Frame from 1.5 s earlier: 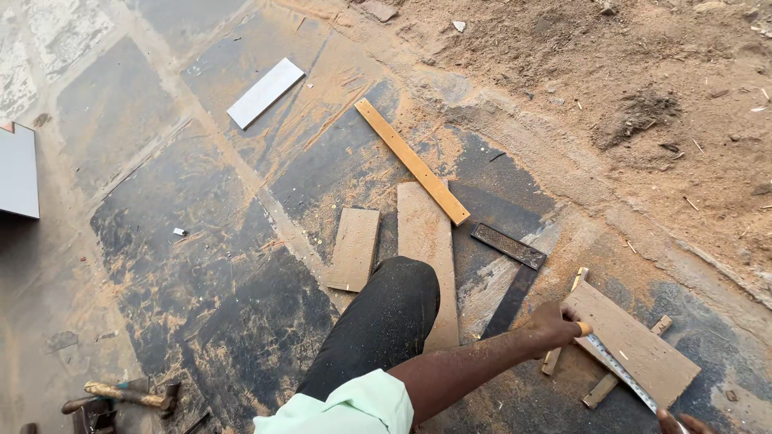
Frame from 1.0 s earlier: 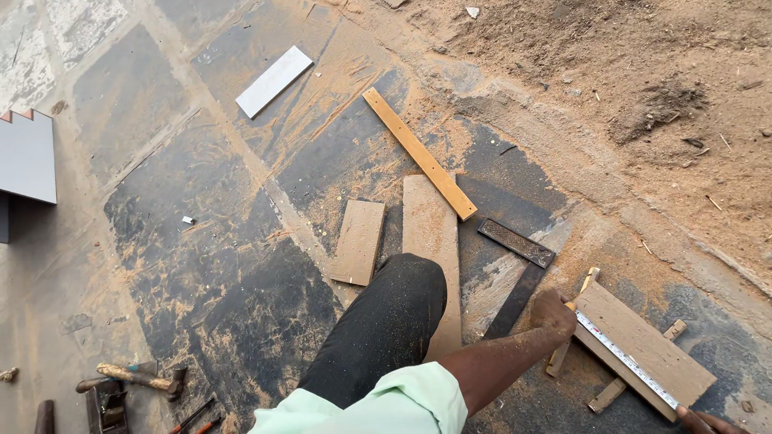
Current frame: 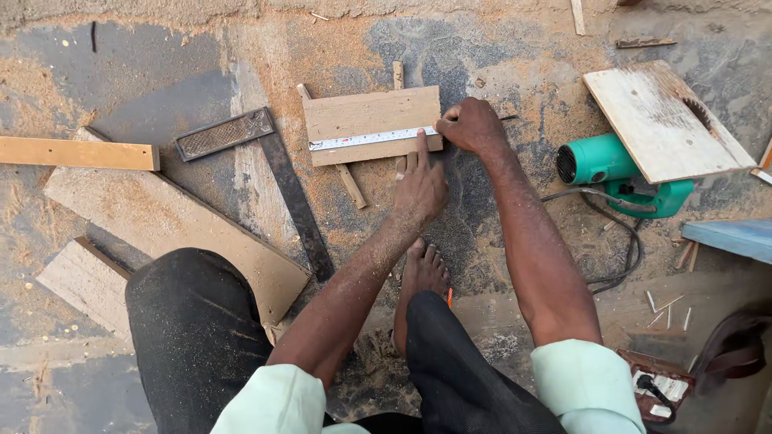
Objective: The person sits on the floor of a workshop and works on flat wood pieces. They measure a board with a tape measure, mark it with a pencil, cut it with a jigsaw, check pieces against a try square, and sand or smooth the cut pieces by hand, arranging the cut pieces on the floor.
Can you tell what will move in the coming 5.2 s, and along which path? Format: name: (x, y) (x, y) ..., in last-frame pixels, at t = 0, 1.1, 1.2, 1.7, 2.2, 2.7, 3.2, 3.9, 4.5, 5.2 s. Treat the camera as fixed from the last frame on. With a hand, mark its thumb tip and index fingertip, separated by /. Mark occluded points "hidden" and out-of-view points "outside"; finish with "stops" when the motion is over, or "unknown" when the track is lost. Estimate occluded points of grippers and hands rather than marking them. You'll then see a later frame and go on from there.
blue and white tape measure: (452, 125) (456, 131) (456, 131) (462, 131) (457, 134) (458, 132) (453, 130) (491, 295) stops
orange pencil: (450, 298) (498, 267) (521, 220) (456, 124) (448, 128) (448, 125) (463, 123) (439, 203) (422, 186) (472, 259)
thin wooden stick: (399, 82) (399, 82) (399, 82) (399, 82) (399, 82) (399, 82) (399, 82) (399, 82) (407, 164) (397, 64)
left hand: (443, 182)/(435, 168) (416, 195)/(413, 179) (418, 193)/(414, 178) (418, 195)/(417, 172) (418, 191)/(420, 166) (418, 193)/(422, 167) (415, 188)/(422, 167) (322, 79)/(308, 90) (316, 91)/(318, 91) (212, 147)/(188, 97)
right hand: (427, 120)/(434, 118) (497, 270)/(488, 270) (515, 222)/(507, 212) (440, 128)/(444, 122) (439, 128)/(436, 120) (440, 128)/(438, 118) (451, 141)/(449, 115) (411, 204)/(436, 191) (403, 183)/(417, 175) (467, 247)/(465, 254)

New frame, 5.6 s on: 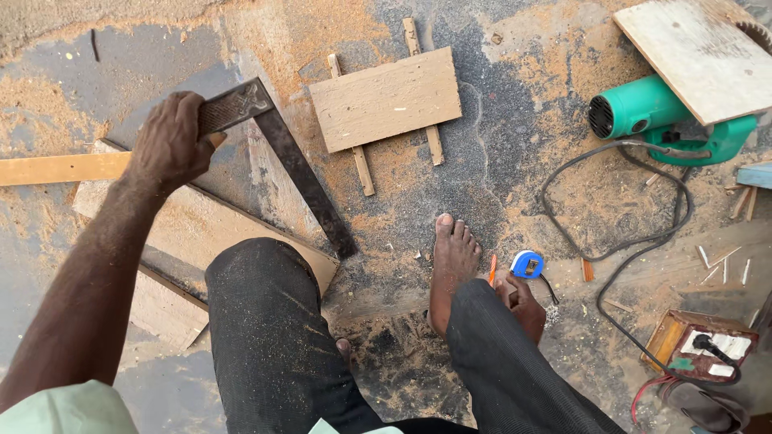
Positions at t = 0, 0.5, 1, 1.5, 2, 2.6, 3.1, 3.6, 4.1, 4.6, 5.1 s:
short tan wooden board: (386, 99) (386, 99) (386, 99) (386, 99) (386, 99) (386, 99) (386, 99) (386, 99) (386, 99) (386, 99) (358, 110)
dark metal try square: (255, 108) (403, 49) (412, 56) (410, 52) (411, 57) (411, 57) (413, 53) (412, 52) (402, 52) (254, 67) (254, 67)
green power saw with wooden base: (682, 94) (682, 94) (682, 94) (689, 83) (631, 83) (525, 142) (522, 114) (511, 11) (629, 60) (647, 99) (631, 77)
left hand: (221, 133)/(205, 96) (385, 57)/(374, 20) (406, 63)/(383, 21) (410, 63)/(382, 28) (409, 72)/(383, 38) (409, 77)/(386, 42) (411, 76)/(388, 41) (412, 74)/(388, 43) (397, 63)/(367, 35) (346, 113)/(309, 44) (366, 167)/(315, 72)
right hand: (500, 284)/(503, 286) (523, 287)/(525, 284) (660, 236)/(641, 238) (719, 128)/(688, 116) (632, 145)/(659, 113) (523, 201)/(550, 162) (518, 166)/(544, 125) (500, 51)/outside (692, 68)/(677, 60) (679, 133)/(653, 128) (430, 109)/(448, 101)

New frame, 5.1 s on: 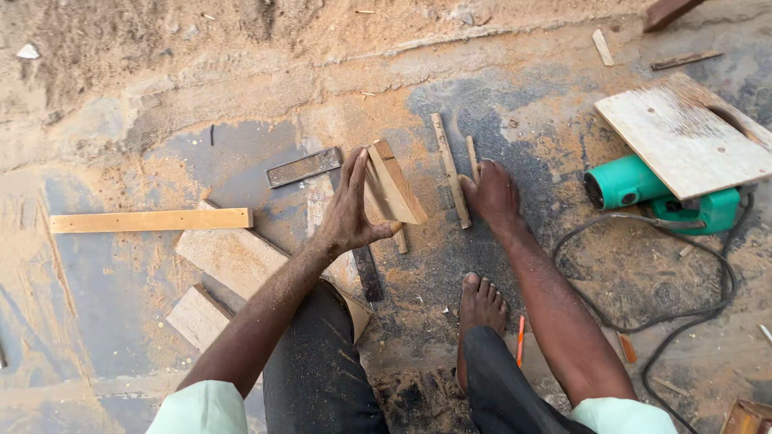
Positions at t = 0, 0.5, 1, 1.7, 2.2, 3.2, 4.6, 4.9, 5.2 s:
short tan wooden board: (393, 183) (350, 188) (266, 203) (189, 350) (173, 340) (160, 354) stops
long tan wooden board: (259, 270) (259, 270) (259, 270) (259, 270) (259, 270) (259, 270) (317, 225) (306, 192) (363, 185)
left hand: (401, 229)/(361, 156) (383, 237)/(322, 166) (256, 206)/(285, 157) (168, 347)/(156, 341) (216, 313)/(177, 319) (274, 323)/(261, 299) (236, 241)/(276, 219) (210, 184)/(263, 165) (256, 184)/(275, 169)
right hand: (462, 180)/(479, 173) (484, 170)/(488, 166) (339, 292)/(339, 219) (401, 227)/(407, 224) (473, 240)/(474, 241) (476, 252)/(483, 246) (476, 238)/(480, 199) (484, 252)/(500, 219) (525, 238)/(539, 216)

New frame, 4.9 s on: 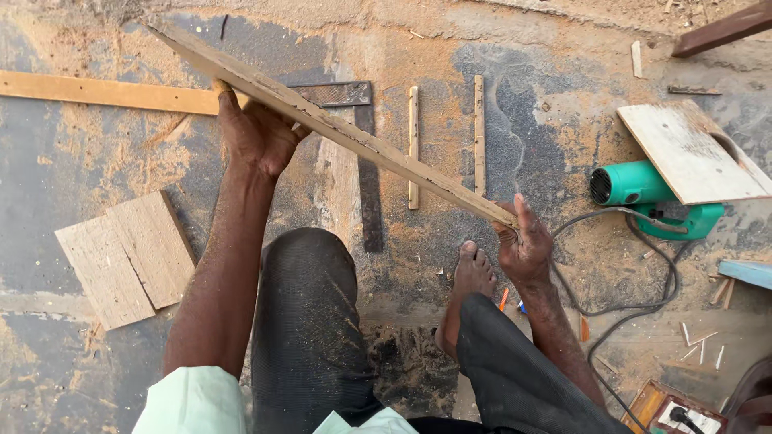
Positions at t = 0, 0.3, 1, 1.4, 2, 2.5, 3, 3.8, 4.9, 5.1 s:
long tan wooden board: (332, 127) (390, 135) (389, 172) (383, 185) (389, 162) (395, 158) (395, 159) (402, 157) stops
blue and white tape measure: (522, 307) (522, 307) (522, 307) hidden hidden hidden (528, 307) (447, 268) (343, 160) (362, 183)
left hand: (215, 90)/(272, 89) (267, 105)/(287, 96) (272, 151)/(278, 147) (291, 151)/(295, 160) (287, 171)/(282, 165) (304, 183)/(311, 174) (315, 181)/(323, 176) (447, 241)/(444, 259) (351, 159)/(344, 157) (368, 178)/(363, 179)
right hand: (495, 225)/(522, 196) (532, 219)/(544, 204) (517, 214)/(517, 197) (505, 216)/(496, 205) (506, 206)/(514, 189) (510, 181)/(519, 167) (510, 303)/(537, 293) (435, 279)/(441, 253) (501, 193)/(508, 188) (489, 197)/(497, 190)

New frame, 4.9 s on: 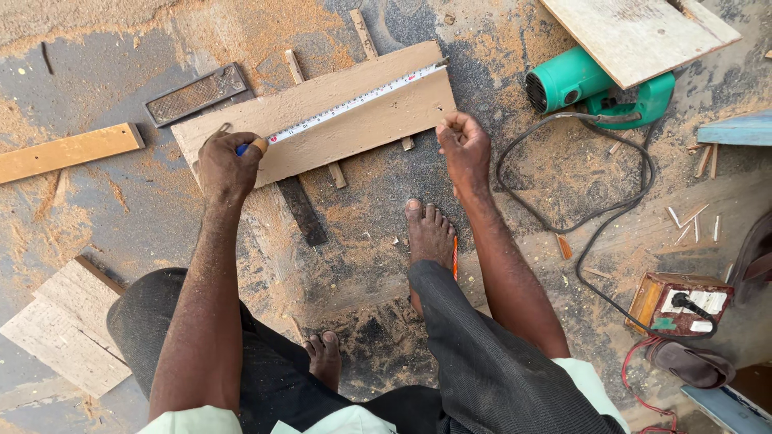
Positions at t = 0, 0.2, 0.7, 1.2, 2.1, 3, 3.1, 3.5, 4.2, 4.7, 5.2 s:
blue and white tape measure: (246, 148) (279, 165) (410, 238) (414, 234) (411, 234) (399, 234) (374, 225) (266, 132) (281, 121) (281, 121) (262, 123)
left hand: (263, 141)/(256, 140) (291, 155)/(288, 158) (405, 217)/(405, 219) (409, 210)/(408, 212) (406, 211)/(407, 216) (396, 211)/(400, 214) (377, 201)/(382, 201) (281, 129)/(281, 124) (298, 119)/(295, 114) (295, 119)/(292, 118) (285, 122)/(278, 118)
right hand: (438, 124)/(446, 114) (428, 133)/(436, 120) (429, 128)/(435, 109) (399, 145)/(404, 118) (396, 145)/(402, 118) (398, 146)/(403, 121) (397, 146)/(403, 122) (395, 146)/(406, 124) (398, 130)/(402, 93) (378, 97)/(379, 82) (382, 93)/(382, 82)

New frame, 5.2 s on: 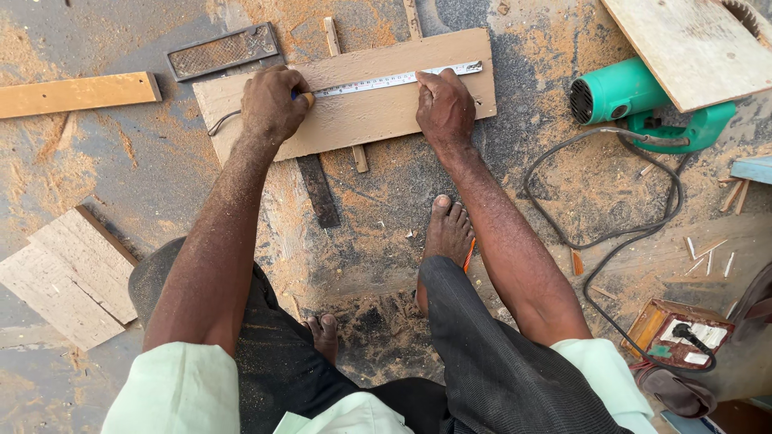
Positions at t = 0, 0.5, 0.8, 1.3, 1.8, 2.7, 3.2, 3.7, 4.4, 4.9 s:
blue and white tape measure: (294, 96) (299, 94) (302, 94) (302, 94) (301, 94) (306, 90) stops
orange pencil: (469, 254) (469, 254) (473, 251) (506, 221) (466, 115) (375, 99) stops
right hand: (419, 81)/(420, 70) (474, 130)/(474, 132) (481, 274)/(491, 280) (503, 224)/(497, 219) (457, 115)/(456, 107) (375, 102)/(371, 89) stops

